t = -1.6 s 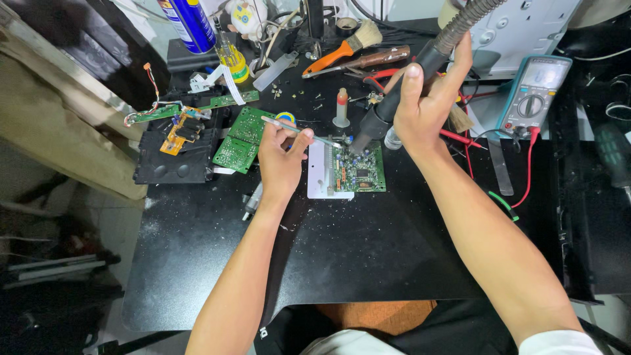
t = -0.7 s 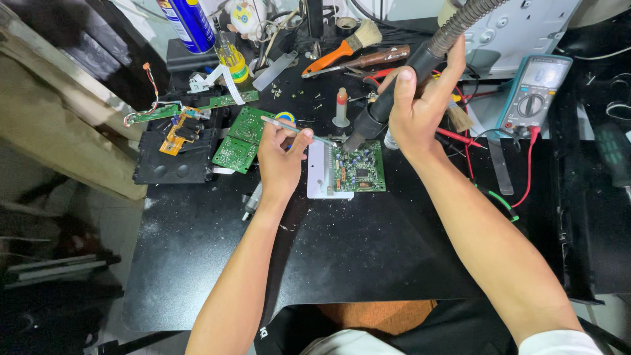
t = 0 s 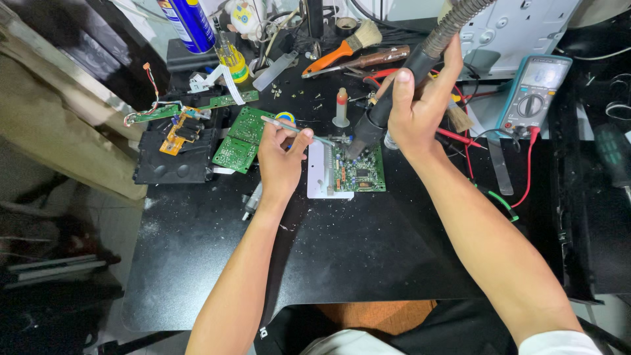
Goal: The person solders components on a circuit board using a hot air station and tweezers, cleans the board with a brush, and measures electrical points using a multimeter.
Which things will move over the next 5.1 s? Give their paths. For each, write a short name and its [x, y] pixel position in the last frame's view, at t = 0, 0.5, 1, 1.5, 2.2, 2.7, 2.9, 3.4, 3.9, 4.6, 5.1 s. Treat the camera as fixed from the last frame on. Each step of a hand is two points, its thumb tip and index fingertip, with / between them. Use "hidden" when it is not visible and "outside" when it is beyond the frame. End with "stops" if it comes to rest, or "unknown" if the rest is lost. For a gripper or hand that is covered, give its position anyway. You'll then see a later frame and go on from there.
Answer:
right hand: [403, 71]/[450, 34] [411, 68]/[456, 34] [405, 70]/[451, 36] [403, 73]/[447, 36] [411, 70]/[452, 33] [411, 68]/[454, 34] [412, 68]/[455, 34] [416, 68]/[461, 34] [417, 72]/[466, 39] [414, 77]/[464, 45] [411, 79]/[458, 46]

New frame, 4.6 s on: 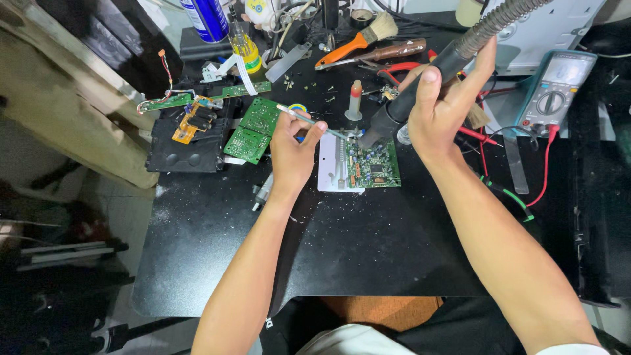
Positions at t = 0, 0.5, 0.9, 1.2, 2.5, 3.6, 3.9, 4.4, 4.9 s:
black hot air gun with hose: [415, 90] [414, 93] [415, 93] [418, 92] [416, 95] [424, 94] [426, 92] [427, 92] [431, 90]
right hand: [432, 69]/[486, 37] [429, 71]/[480, 39] [430, 72]/[482, 38] [434, 70]/[484, 36] [432, 74]/[484, 42] [441, 70]/[491, 37] [445, 69]/[497, 36] [447, 69]/[495, 35] [452, 66]/[503, 34]

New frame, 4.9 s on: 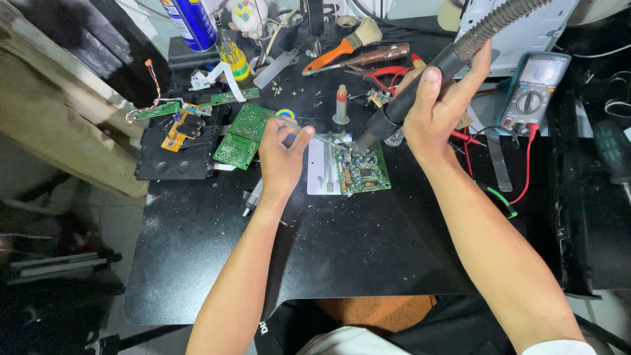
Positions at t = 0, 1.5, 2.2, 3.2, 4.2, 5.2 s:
black hot air gun with hose: [413, 93] [443, 70] [454, 67] [465, 7] outside outside
thin metal scalpel tool: [306, 132] [306, 133] [305, 132] [304, 139] [313, 171] hidden
left hand: [311, 128]/[294, 125] [313, 133]/[297, 128] [312, 132]/[296, 126] [316, 147]/[292, 130] [310, 141]/[299, 137] [344, 131]/[339, 92]
right hand: [431, 69]/[479, 38] [482, 60]/[532, 42] [495, 58]/[540, 39] [548, 18]/[559, 13] outside outside

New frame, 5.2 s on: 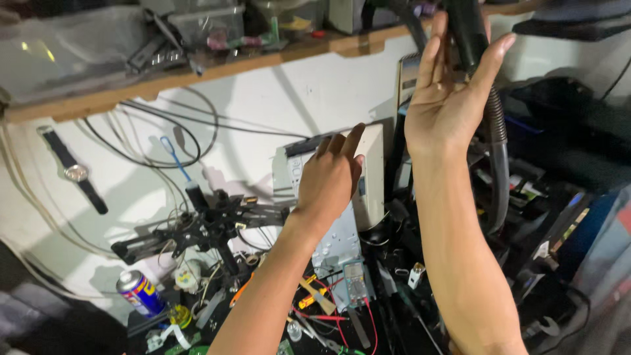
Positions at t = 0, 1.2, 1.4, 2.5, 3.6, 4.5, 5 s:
black hot air gun with hose: [467, 30] [319, 53] [314, 52] hidden hidden hidden hidden
silver tweezers: [419, 171] [419, 171] [419, 171] [419, 171] [409, 171] [395, 160] [387, 170]
left hand: [360, 158]/[357, 128] [303, 162]/[299, 149] [289, 153]/[287, 127] [293, 165]/[293, 157] [326, 186]/[329, 168] [331, 179]/[331, 164] [330, 177]/[329, 164]
right hand: [512, 48]/[475, 15] [337, 74]/[316, 92] [327, 76]/[307, 87] [422, 113]/[422, 107] [410, 176]/[409, 159] [399, 169]/[399, 159] [388, 180]/[388, 174]

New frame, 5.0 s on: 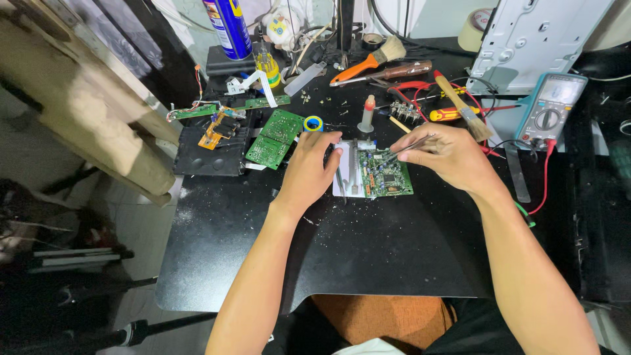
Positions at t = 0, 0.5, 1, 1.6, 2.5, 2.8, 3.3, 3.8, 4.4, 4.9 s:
green circuit board with chip and capacitors: [385, 173] [385, 173] [385, 173] [400, 165] [406, 164] [414, 160] [411, 159] [410, 155] [372, 154] [381, 76]
silver tweezers: [412, 146] [409, 149] [411, 139] [463, 105] [475, 100] [477, 98] [485, 98] [482, 99] [482, 99] [489, 77]
left hand: [339, 151]/[339, 136] [340, 152]/[339, 138] [340, 152]/[340, 137] [385, 202]/[373, 166] [407, 197]/[408, 186] [405, 188]/[415, 168] [400, 179]/[410, 164] [411, 172]/[400, 159] [329, 151]/[312, 131] [331, 116]/[326, 95]
right hand: [404, 156]/[405, 149] [404, 157]/[403, 151] [409, 145]/[411, 138] [461, 103]/[465, 100] [472, 99]/[475, 97] [476, 96]/[477, 97] [484, 94]/[485, 95] [483, 95]/[484, 96] [484, 95]/[483, 95] [498, 74]/[491, 74]

